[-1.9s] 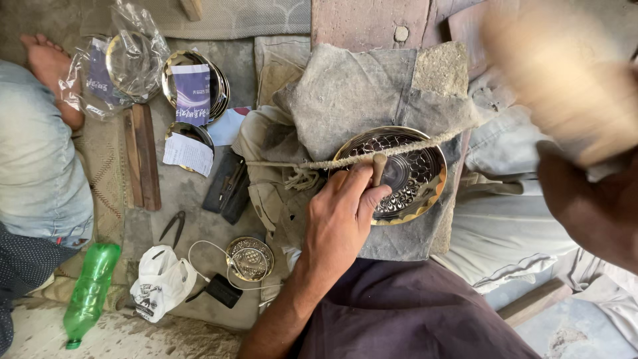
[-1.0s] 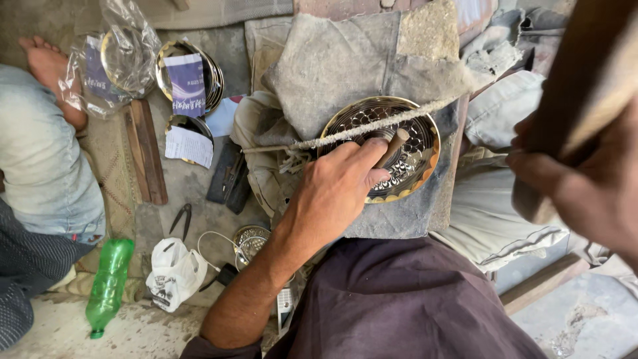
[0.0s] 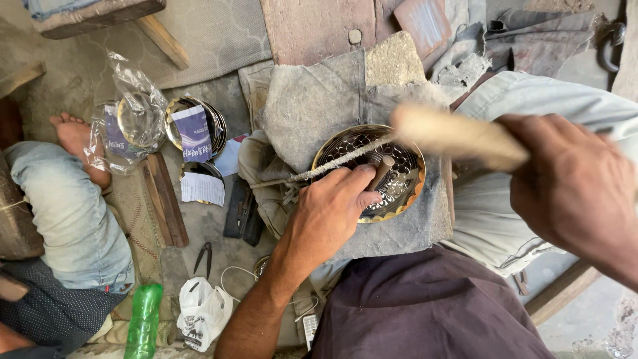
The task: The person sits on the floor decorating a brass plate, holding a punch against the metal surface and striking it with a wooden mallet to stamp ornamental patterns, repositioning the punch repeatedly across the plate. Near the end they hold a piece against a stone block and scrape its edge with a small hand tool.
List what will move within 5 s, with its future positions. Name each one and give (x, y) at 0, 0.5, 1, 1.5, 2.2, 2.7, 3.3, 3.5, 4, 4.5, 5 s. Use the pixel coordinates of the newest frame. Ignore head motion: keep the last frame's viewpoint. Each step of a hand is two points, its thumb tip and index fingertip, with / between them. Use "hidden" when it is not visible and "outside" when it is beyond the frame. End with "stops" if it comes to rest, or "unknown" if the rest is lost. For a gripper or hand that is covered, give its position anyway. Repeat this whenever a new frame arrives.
wooden mallet: (483, 143) (536, 117) (490, 151) (507, 126) (494, 174) (537, 171) (492, 186) (488, 192) (515, 160) (491, 187) (549, 187)
small metal punch: (381, 174) (385, 172) (388, 168) (393, 168) (391, 172) (393, 171) (393, 168) (390, 166) (389, 157) (390, 164) (394, 168)
left hand: (380, 198)/(374, 171) (382, 199)/(378, 172) (387, 194)/(382, 159) (388, 192)/(385, 164) (379, 194)/(385, 168) (376, 194)/(382, 167) (371, 188)/(385, 164) (375, 186)/(385, 163) (380, 182)/(383, 152) (372, 185)/(381, 160) (369, 185)/(386, 162)
right hand: (526, 164)/(511, 123) (517, 178)/(536, 133) (543, 163)/(518, 125) (546, 161)/(528, 132) (540, 197)/(525, 158) (507, 206)/(533, 174) (517, 217)/(507, 182) (509, 206)/(506, 171) (534, 171)/(534, 135) (509, 208)/(503, 171) (497, 211)/(533, 183)

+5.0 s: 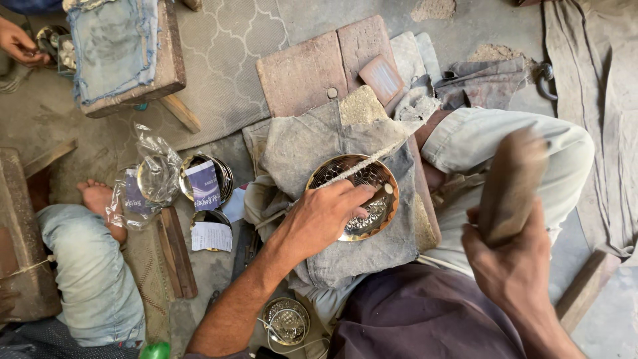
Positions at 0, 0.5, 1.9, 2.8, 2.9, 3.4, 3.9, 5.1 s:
wooden mallet: (510, 194) (473, 211) (404, 149) (416, 128) (417, 154) (419, 174) (421, 121) (473, 151)
small metal punch: (380, 194) (385, 197) (345, 207) (350, 205) (352, 206) (299, 212) (294, 214) (378, 196)
left hand: (360, 213)/(371, 190) (363, 212)/(375, 191) (362, 216)/(345, 211) (369, 216)/(350, 215) (370, 218)/(350, 212) (314, 223)/(297, 215) (316, 221)/(301, 211) (391, 210)/(375, 183)
right hand: (473, 221)/(498, 193) (489, 234)/(489, 196) (454, 149)/(423, 117) (448, 129)/(422, 122) (452, 134)/(430, 125) (424, 209)/(426, 170) (421, 168)/(434, 138) (518, 146)/(501, 121)

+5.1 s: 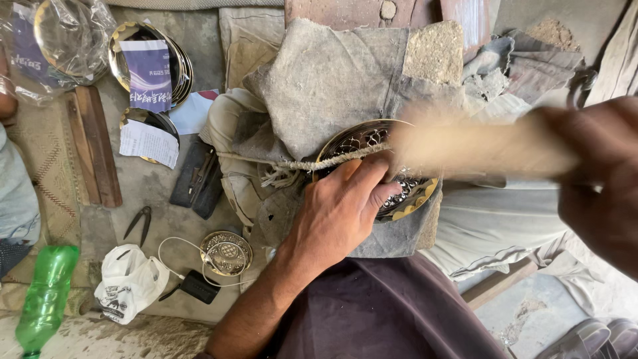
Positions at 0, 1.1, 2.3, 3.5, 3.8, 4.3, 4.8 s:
wooden mallet: (503, 150) (509, 160) (542, 120) (516, 173) (536, 150) (559, 131) (551, 116)
small metal punch: (390, 171) (389, 171) (396, 169) (398, 169) (401, 167) (401, 164) (350, 165)
left hand: (398, 192)/(392, 155) (396, 183)/(389, 158) (405, 189)/(395, 167) (405, 192)/(398, 170) (401, 188)/(399, 162) (408, 187)/(400, 159) (367, 176)/(347, 151)
right hand: (556, 163)/(555, 129) (562, 179)/(544, 136) (588, 159)/(572, 113) (603, 195)/(585, 140) (583, 192)/(572, 135) (584, 190)/(610, 132) (628, 156)/(620, 89)

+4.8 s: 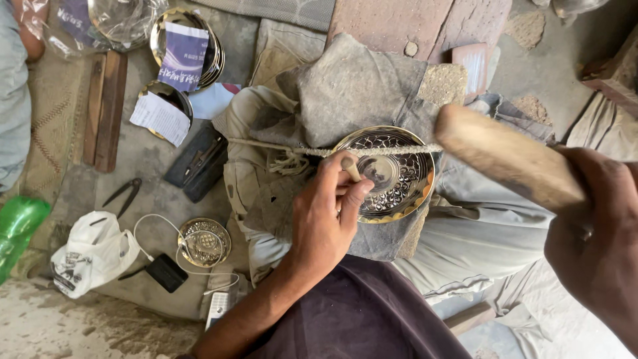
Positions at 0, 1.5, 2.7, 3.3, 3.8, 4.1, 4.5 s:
wooden mallet: (523, 165) (465, 134) (455, 144) (451, 146) (465, 142) (472, 127) (425, 140)
small metal punch: (353, 172) (362, 172) (365, 172) (367, 170) (364, 171) (346, 180) (355, 178)
left hand: (366, 183)/(353, 159) (375, 182)/(361, 165) (376, 183)/(363, 166) (379, 183)/(367, 161) (377, 182)/(364, 162) (367, 186)/(351, 179) (374, 187)/(357, 187)
right hand: (578, 207)/(576, 151) (546, 147)/(523, 98) (520, 147)/(494, 109) (531, 155)/(504, 115) (538, 167)/(505, 109) (567, 148)/(537, 93) (504, 147)/(483, 92)

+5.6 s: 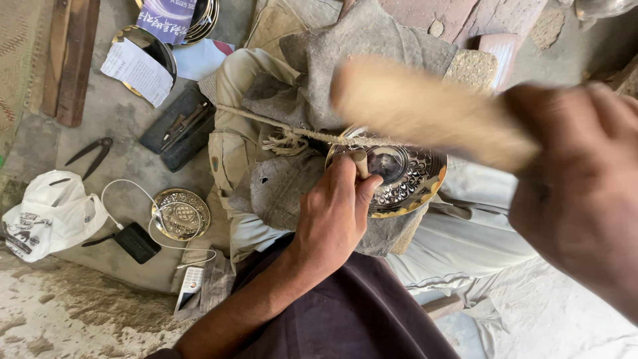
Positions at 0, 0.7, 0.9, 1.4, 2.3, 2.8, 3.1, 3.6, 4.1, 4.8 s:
wooden mallet: (449, 118) (457, 128) (464, 149) (476, 172) (534, 236) (522, 241) (477, 245) (537, 250) (545, 177) (511, 162)
small metal punch: (362, 166) (365, 165) (368, 168) (335, 150) (425, 196) (417, 198) (413, 201) (407, 202) (377, 172) (379, 173)
left hand: (379, 179)/(361, 172) (380, 179)/(364, 175) (381, 183)/(361, 182) (359, 164)/(344, 147) (408, 218)/(425, 189) (400, 220)/(418, 192) (393, 220)/(414, 195) (391, 218)/(408, 193) (381, 194)/(377, 166) (377, 196)/(376, 169)
right hand: (530, 144)/(520, 97) (532, 149)/(515, 106) (540, 143)/(518, 110) (550, 192)/(565, 147) (507, 260)/(519, 250) (499, 266)/(513, 247) (496, 269)/(515, 242) (492, 273)/(506, 245) (508, 213)/(505, 179) (516, 204)/(506, 175)

